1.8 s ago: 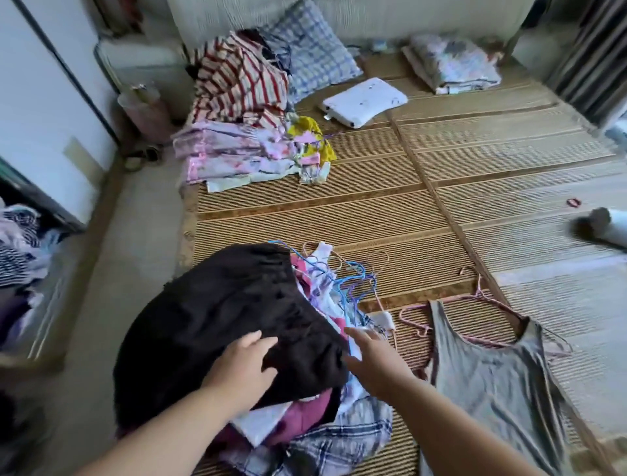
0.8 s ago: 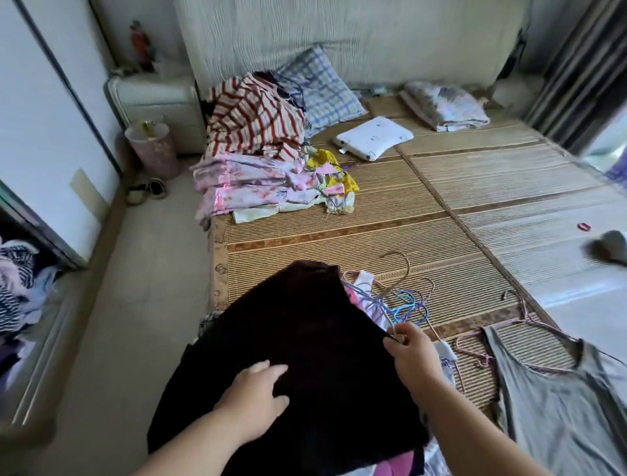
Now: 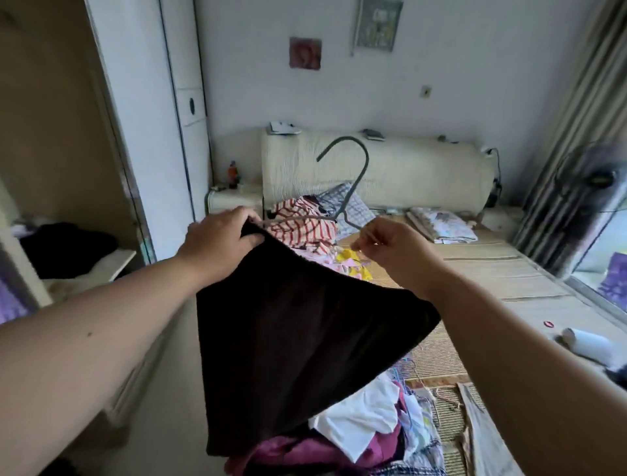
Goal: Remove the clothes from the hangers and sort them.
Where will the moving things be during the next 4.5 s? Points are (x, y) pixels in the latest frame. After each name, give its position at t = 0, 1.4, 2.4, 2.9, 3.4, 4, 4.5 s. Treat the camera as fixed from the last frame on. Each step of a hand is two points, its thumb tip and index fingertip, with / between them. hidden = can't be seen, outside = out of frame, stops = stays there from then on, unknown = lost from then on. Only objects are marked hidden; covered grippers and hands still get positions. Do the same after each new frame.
black elastic-waist skirt on a pale hanger: (289, 343) (187, 247) (275, 209) (311, 241) (325, 275) (306, 274) (306, 274)
left hand: (262, 233)/(256, 218) (176, 170)/(171, 171) (283, 174)/(284, 174) (324, 207)/(326, 209) (336, 238)/(340, 237) (324, 247)/(335, 243) (295, 278)/(313, 276)
right hand: (357, 245)/(355, 247) (248, 213)/(245, 212) (310, 203)/(308, 202) (347, 239)/(344, 236) (358, 270)/(358, 271) (336, 263)/(349, 260) (306, 311)/(324, 312)

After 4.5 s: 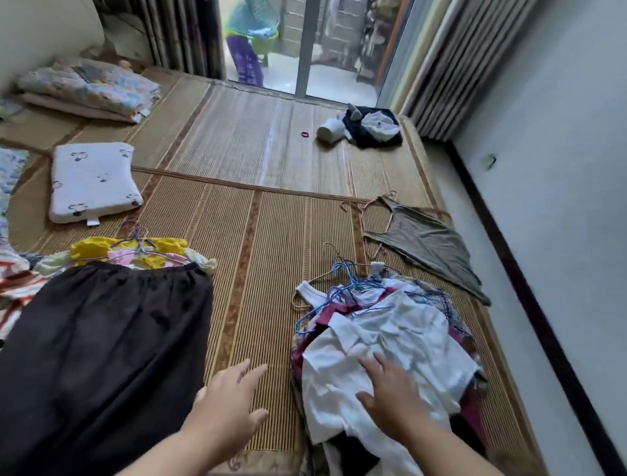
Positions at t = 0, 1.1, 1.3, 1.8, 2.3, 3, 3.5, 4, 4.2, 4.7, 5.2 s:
white collared shirt on a hanger: (382, 368) (390, 364) (395, 360) outside outside outside outside outside stops
left hand: (269, 402)/(266, 354) (342, 339)/(325, 317) (336, 330)/(339, 328) outside/(6, 464) unknown
right hand: (355, 389)/(355, 352) (413, 316)/(409, 311) (422, 310)/(425, 304) (207, 372)/(209, 382) outside outside outside outside outside (92, 386)/(143, 334) outside

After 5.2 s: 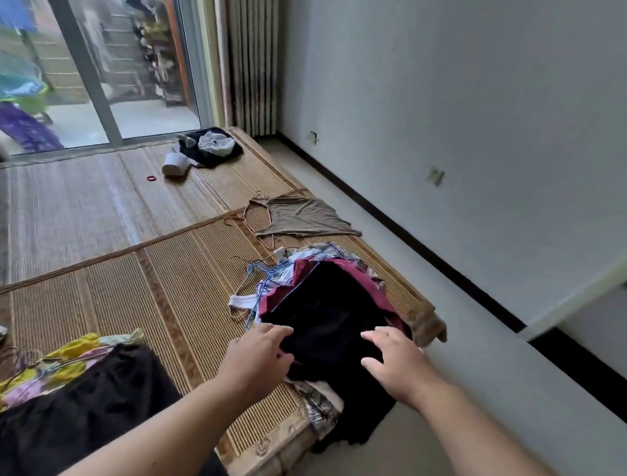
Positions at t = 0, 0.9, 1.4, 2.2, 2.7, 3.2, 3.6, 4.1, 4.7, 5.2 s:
black garment on a blue hanger: (328, 339) (328, 339) (318, 293) (311, 310) (218, 334) (193, 345) (191, 352) (200, 356) stops
magenta collared shirt on a hanger: (362, 283) (362, 283) (362, 283) (362, 283) (362, 283) (362, 283) (362, 283) (362, 283) (320, 280) (320, 278)
left hand: (292, 348)/(293, 319) (273, 301)/(260, 290) (284, 315)/(248, 305) (182, 314)/(190, 320) (52, 302)/(52, 313) (108, 314)/(105, 324) (128, 309)/(102, 304) (264, 300)/(247, 284) (279, 311)/(280, 309) (278, 303)/(276, 306)
right hand: (361, 354)/(359, 328) (325, 267)/(309, 250) (318, 277)/(302, 252) (282, 243)/(288, 246) (201, 236)/(205, 238) (209, 271)/(214, 274) (196, 277)/(194, 258) (291, 284)/(284, 271) (301, 260)/(305, 267) (295, 258)/(302, 264)

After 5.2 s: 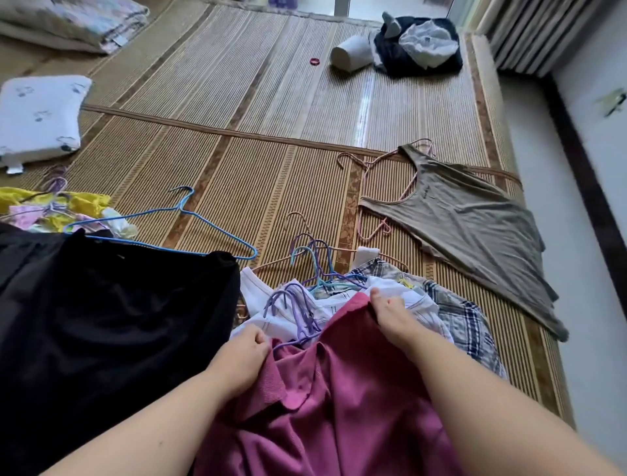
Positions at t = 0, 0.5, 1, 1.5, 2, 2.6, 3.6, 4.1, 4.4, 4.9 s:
magenta collared shirt on a hanger: (338, 407) (341, 407) (353, 422) outside hidden hidden outside (556, 42) (495, 81) (439, 127)
left hand: (269, 344)/(270, 342) (294, 334)/(289, 340) (317, 340)/(305, 372) unknown
right hand: (367, 291)/(380, 306) (440, 355)/(428, 356) (591, 423)/(514, 332) unknown

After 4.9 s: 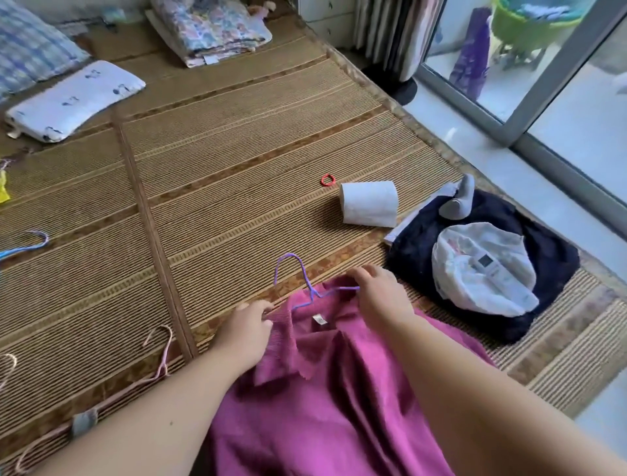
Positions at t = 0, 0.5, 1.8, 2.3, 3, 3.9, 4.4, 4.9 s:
magenta collared shirt on a hanger: (338, 407) (336, 444) stops
left hand: (269, 317)/(269, 300) (300, 384)/(292, 307) unknown
right hand: (359, 292)/(347, 272) (375, 382)/(343, 319) unknown

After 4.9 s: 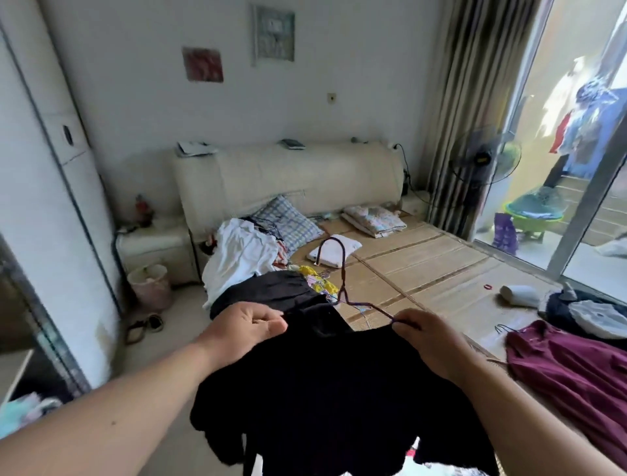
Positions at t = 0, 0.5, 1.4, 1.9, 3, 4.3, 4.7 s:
black T-shirt on a purple hanger: (338, 402) (222, 332) (205, 237) (228, 220) (241, 223) hidden hidden
left hand: (284, 323)/(289, 325) (175, 267)/(179, 271) (191, 200)/(190, 202) (225, 191)/(225, 193) (265, 223)/(272, 220) (295, 346)/(319, 347) (354, 364)/(374, 363)
right hand: (390, 326)/(388, 330) (261, 280)/(257, 277) (237, 216)/(237, 218) (255, 207)/(255, 210) (274, 231)/(285, 227) (289, 365)/(314, 373) (372, 390)/(394, 393)

